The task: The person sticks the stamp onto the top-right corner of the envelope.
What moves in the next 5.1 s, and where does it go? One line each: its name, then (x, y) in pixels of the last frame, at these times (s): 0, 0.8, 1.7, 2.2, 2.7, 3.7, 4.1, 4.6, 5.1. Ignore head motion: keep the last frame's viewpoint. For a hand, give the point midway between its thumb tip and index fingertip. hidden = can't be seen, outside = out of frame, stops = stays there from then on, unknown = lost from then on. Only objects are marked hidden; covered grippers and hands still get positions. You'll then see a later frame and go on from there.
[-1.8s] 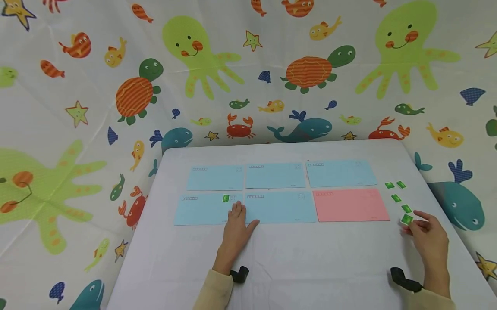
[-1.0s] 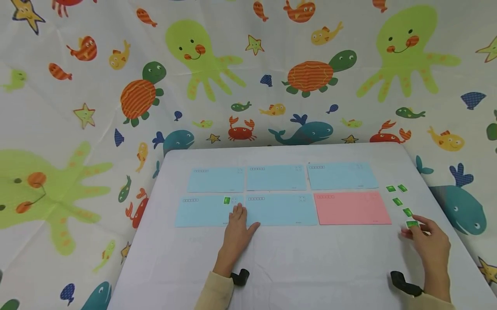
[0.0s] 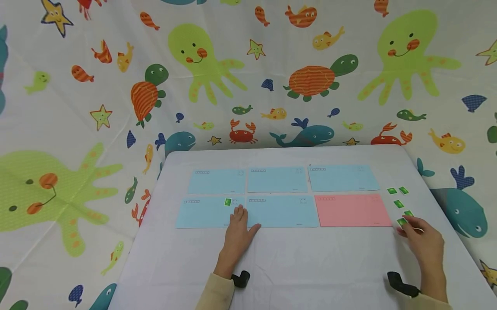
green postage stamp: (402, 222) (385, 212) (365, 201) (353, 195) (343, 193) (321, 191) (311, 194) (302, 197) (298, 199)
right hand: (406, 220) (389, 213) (367, 202) (355, 196) (344, 193) (323, 193) (311, 195) (303, 197) (297, 199)

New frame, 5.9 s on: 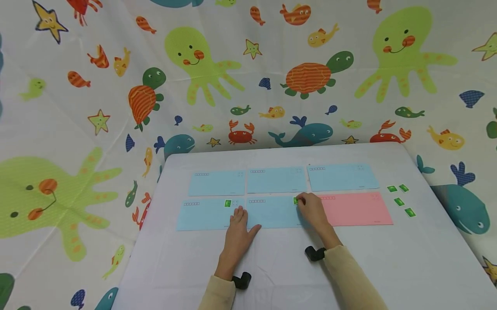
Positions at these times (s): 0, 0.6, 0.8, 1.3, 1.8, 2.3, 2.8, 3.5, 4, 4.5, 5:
right hand: (294, 201) (293, 202) (293, 202) (293, 201) (299, 197) (312, 198) (326, 207) (344, 222) (352, 232) (357, 237) (361, 240)

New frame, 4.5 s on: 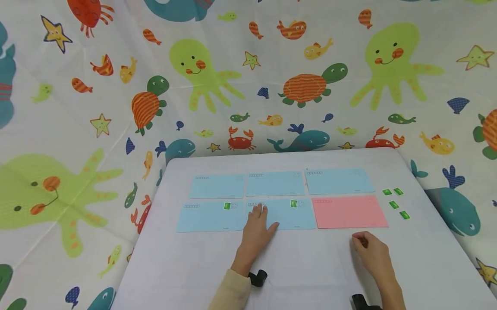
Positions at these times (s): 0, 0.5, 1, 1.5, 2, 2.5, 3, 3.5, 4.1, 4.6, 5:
left hand: (267, 216) (294, 218) (312, 222) stops
right hand: (352, 241) (356, 244) (356, 247) (357, 247) (357, 246) (372, 233) (394, 221) (409, 216) (412, 217) (408, 219) (408, 219)

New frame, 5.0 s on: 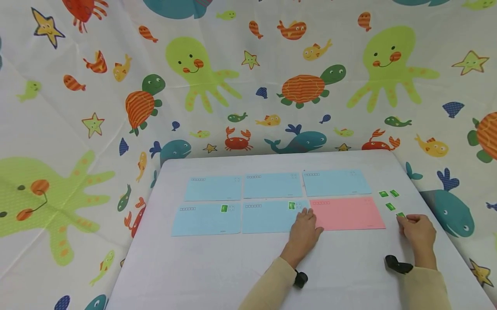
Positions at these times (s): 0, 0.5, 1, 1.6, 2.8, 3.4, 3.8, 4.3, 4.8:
green postage stamp: (401, 216) (402, 216) (408, 215) (407, 213) (383, 204) (370, 200) (363, 200) stops
right hand: (404, 218) (407, 219) (412, 217) (408, 216) (382, 204) (371, 199) (365, 199) (363, 201) (362, 202)

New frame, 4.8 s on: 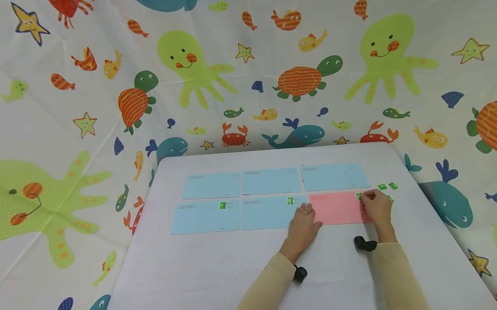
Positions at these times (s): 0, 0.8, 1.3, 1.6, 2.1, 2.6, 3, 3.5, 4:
right hand: (361, 196) (361, 197) (363, 195) (368, 195) (376, 199) (375, 201) (376, 202) (385, 201) (391, 200)

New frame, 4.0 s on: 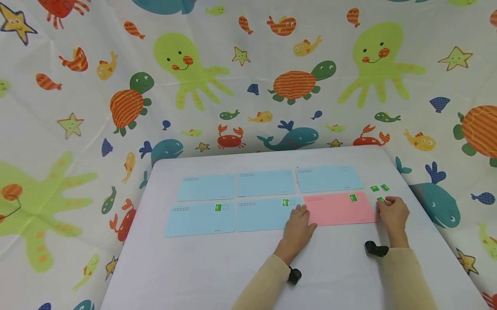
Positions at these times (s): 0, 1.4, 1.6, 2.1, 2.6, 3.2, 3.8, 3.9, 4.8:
green postage stamp: (381, 200) (382, 200) (381, 200) (378, 200) (376, 199) (375, 206) (372, 208) (372, 209) (370, 214)
left hand: (308, 219) (308, 220) (308, 219) (308, 220) (307, 220) (307, 220) (307, 219) (307, 219) (295, 214)
right hand: (383, 201) (384, 203) (384, 202) (382, 203) (379, 201) (377, 206) (375, 208) (374, 208) (373, 212)

